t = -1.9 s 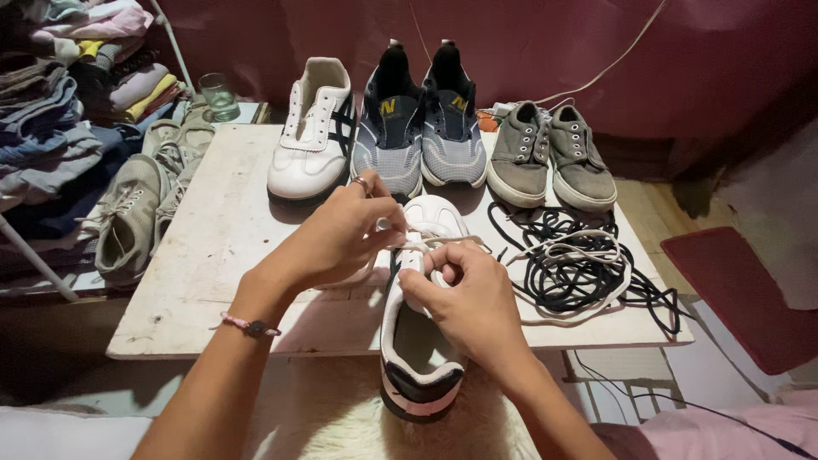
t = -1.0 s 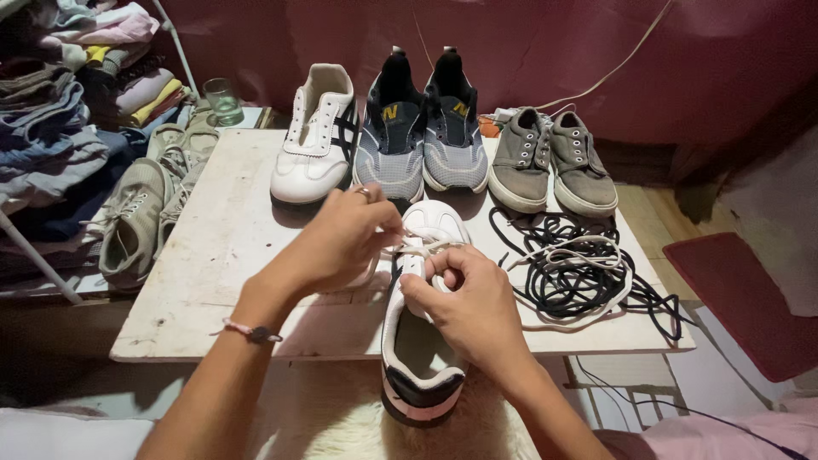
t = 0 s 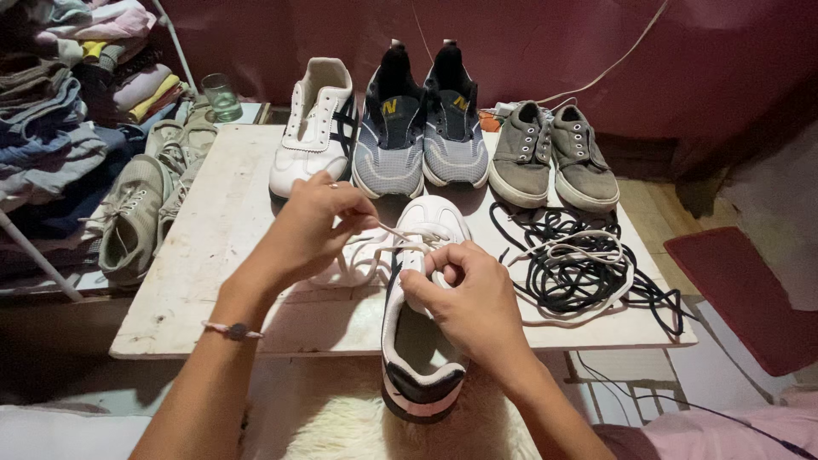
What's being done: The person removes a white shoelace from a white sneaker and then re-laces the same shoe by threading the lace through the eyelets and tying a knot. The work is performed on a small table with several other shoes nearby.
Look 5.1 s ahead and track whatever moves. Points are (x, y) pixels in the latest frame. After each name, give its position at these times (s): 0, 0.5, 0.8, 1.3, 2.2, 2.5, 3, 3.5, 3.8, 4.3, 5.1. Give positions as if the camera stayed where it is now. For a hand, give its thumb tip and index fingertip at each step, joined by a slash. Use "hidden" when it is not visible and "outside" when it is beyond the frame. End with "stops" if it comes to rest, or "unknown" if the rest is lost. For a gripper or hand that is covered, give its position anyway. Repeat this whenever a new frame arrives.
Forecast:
white shoelace: (394, 238) (398, 242) (385, 240) (393, 240) (436, 247) (436, 243) (436, 229) (432, 237) (448, 224) (439, 238) (452, 240)
left hand: (374, 228)/(370, 224) (387, 239)/(386, 229) (350, 204)/(350, 204) (365, 239)/(374, 235) (425, 258)/(431, 270) (424, 260)/(430, 273) (424, 256)/(425, 280) (425, 258)/(426, 278) (425, 257)/(433, 273) stops
right hand: (406, 280)/(428, 284) (407, 278)/(428, 285) (406, 278)/(428, 285) (447, 249)/(448, 242) (439, 230)/(449, 214) (447, 248)/(455, 246) (446, 214)/(461, 209) (446, 240)/(460, 238) (470, 205)/(483, 201) (452, 253)/(454, 241) (480, 237)/(480, 229)

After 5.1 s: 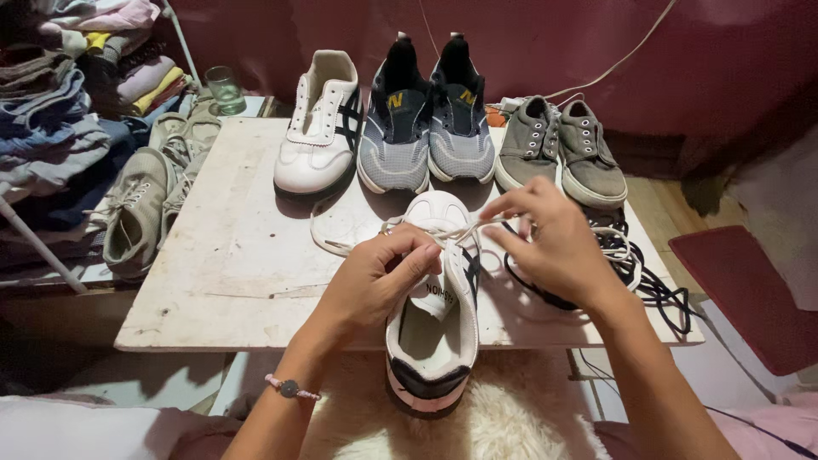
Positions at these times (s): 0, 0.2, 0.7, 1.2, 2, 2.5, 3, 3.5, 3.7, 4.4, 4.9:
white shoelace: (459, 234) (447, 234) (459, 233) (445, 235) (449, 235) (468, 237) (455, 237) (456, 237) (459, 240) (480, 236) (434, 236)
right hand: (487, 231)/(487, 224) (463, 253)/(462, 241) (483, 230)/(491, 228) (462, 253)/(464, 238) (466, 252)/(468, 242) (502, 237)/(506, 224) (475, 245)/(481, 235) (470, 253)/(476, 243) (477, 244)/(484, 239) (546, 221)/(548, 216) (436, 231)/(441, 224)

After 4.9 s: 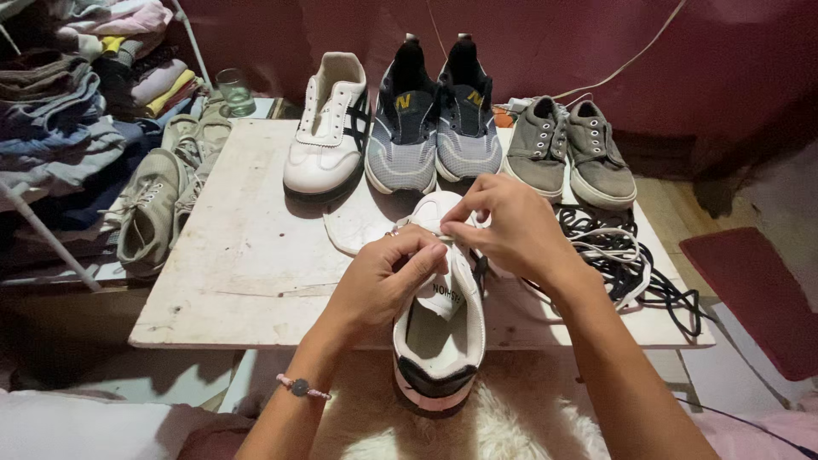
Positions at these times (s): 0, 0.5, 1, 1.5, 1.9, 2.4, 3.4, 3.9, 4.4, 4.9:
white shoelace: (442, 235) (443, 230) (459, 223) (433, 226) (451, 224) (442, 223) (434, 225) (451, 223) (443, 225) (454, 223)
right hand: (445, 230)/(449, 223) (455, 209)/(458, 211) (482, 154)/(487, 158) (439, 222)/(437, 214) (459, 198)/(469, 191) (444, 215)/(439, 204) (438, 225)/(440, 218) (473, 191)/(479, 189) (445, 218)/(449, 206) (467, 200)/(467, 187)

